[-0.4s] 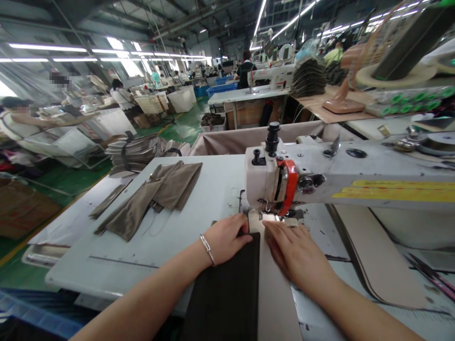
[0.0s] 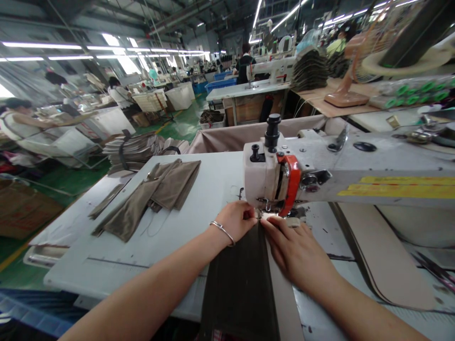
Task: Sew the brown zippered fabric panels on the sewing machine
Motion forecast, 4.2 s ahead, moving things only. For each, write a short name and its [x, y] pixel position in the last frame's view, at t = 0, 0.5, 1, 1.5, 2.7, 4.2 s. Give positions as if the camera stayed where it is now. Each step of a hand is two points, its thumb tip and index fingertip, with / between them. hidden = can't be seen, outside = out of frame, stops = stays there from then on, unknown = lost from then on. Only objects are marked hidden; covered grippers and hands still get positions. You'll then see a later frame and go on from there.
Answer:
brown zippered fabric panel: [240, 282] [244, 281] [245, 282] [241, 275] [237, 261] [238, 203]
beige rounded strip: [280, 287] [283, 289] [284, 295] [281, 292] [278, 275] [270, 221]
left hand: [256, 222]/[255, 224] [256, 217]/[258, 217] [264, 255]/[265, 244] [264, 310]/[275, 297] [264, 327]/[272, 305] [260, 240]/[265, 238]
right hand: [273, 241]/[264, 221] [273, 242]/[264, 220] [277, 260]/[266, 239] [281, 282]/[268, 256] [281, 281]/[267, 258] [277, 257]/[268, 238]

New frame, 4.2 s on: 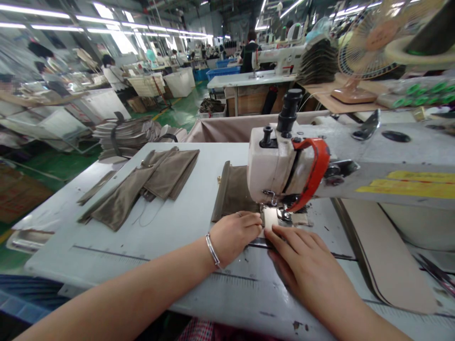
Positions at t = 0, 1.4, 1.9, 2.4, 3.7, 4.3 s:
brown zippered fabric panel: [238, 196] [234, 183] [227, 145] hidden hidden hidden
brown zippered fabric panel: [171, 173] [171, 173] [171, 173] [171, 173] [161, 165] [218, 261]
beige rounded strip: [271, 216] [265, 208] hidden hidden hidden hidden
beige rounded strip: [384, 256] [384, 256] [393, 245] [271, 290] [264, 270] [268, 288]
left hand: [260, 236]/[264, 233] [254, 216]/[263, 215] unknown
right hand: [275, 253]/[267, 234] [339, 247]/[331, 239] [395, 262]/[423, 236] unknown

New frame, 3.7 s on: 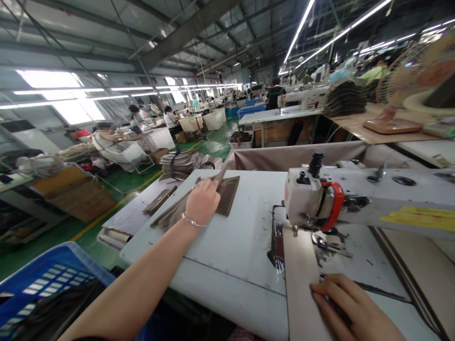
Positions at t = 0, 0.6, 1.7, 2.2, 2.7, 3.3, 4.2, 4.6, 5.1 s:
brown zippered fabric panel: [216, 188] [256, 275] [280, 290] [276, 278] [275, 289] [275, 282] [273, 234] [271, 218] [270, 206]
beige rounded strip: [303, 287] [309, 307] [323, 308] [319, 305] [321, 307] [318, 299] [306, 246] [305, 238] [302, 232]
left hand: [218, 194]/[221, 186] [276, 233]/[275, 229] [290, 232]/[291, 233] outside [295, 257]/[298, 242] [299, 285]/[302, 263] [295, 278]/[300, 278] [292, 258]/[297, 257] [291, 239]/[297, 238]
right hand: [322, 300]/[312, 287] [305, 264]/[296, 248] [308, 261]/[298, 238] [321, 289]/[304, 267] [321, 291]/[302, 266] [320, 285]/[302, 261] [317, 285]/[301, 261] [315, 278]/[301, 256] [306, 263]/[299, 241]

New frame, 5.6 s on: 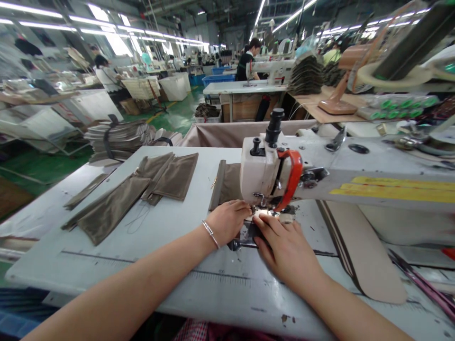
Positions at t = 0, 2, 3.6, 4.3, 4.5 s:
brown zippered fabric panel: [105, 211] [105, 211] [134, 250] [197, 286] [221, 284]
beige rounded strip: [360, 251] [264, 289] [259, 267] [262, 282] [265, 285]
left hand: [248, 218]/[254, 217] [254, 249]/[262, 234] [159, 218]/[168, 201] [186, 229]/[186, 229] [222, 218]/[225, 213]

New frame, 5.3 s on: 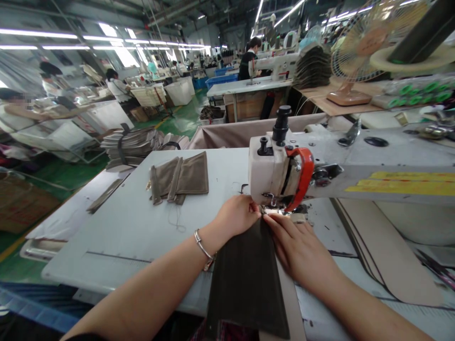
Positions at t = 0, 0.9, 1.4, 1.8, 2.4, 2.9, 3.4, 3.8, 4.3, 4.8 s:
brown zippered fabric panel: [247, 279] [242, 277] [244, 265] [243, 276] [241, 273] [239, 252] [239, 232] [240, 214] [238, 197] [236, 187]
beige rounded strip: [287, 287] [285, 289] [286, 284] [286, 289] [283, 285] [278, 269] [275, 236] [274, 224] [271, 216] [270, 212]
left hand: [257, 213]/[257, 214] [262, 234]/[266, 223] outside/[277, 261] [267, 246]/[266, 222] [263, 240]/[266, 220] [265, 322]/[276, 309] [262, 297]/[277, 278] [261, 262]/[273, 254] [261, 237]/[269, 229] [261, 220]/[264, 219]
right hand: [277, 239]/[266, 218] [274, 242]/[265, 222] [274, 242]/[266, 224] [274, 241]/[265, 222] [276, 242]/[266, 224] [284, 278]/[269, 255] [286, 279]/[270, 254] [286, 273]/[271, 251] [278, 254]/[269, 235] [274, 238]/[268, 221]

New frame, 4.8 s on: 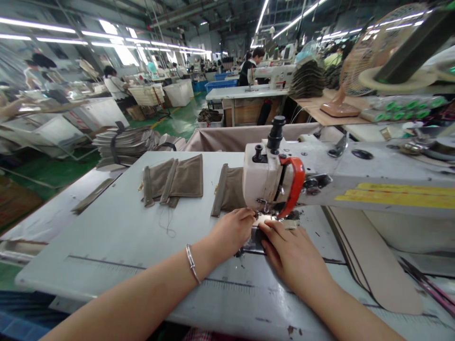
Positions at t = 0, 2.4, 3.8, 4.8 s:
brown zippered fabric panel: [186, 179] [186, 179] [186, 172] [227, 290]
beige rounded strip: [372, 260] [266, 298] [260, 276] [275, 304]
left hand: [254, 225]/[257, 224] [258, 255]/[263, 239] [184, 194]/[191, 185] [252, 226]/[252, 228]
right hand: [266, 244]/[261, 226] [287, 319]/[276, 284] [281, 282]/[272, 265] [269, 243]/[259, 225]

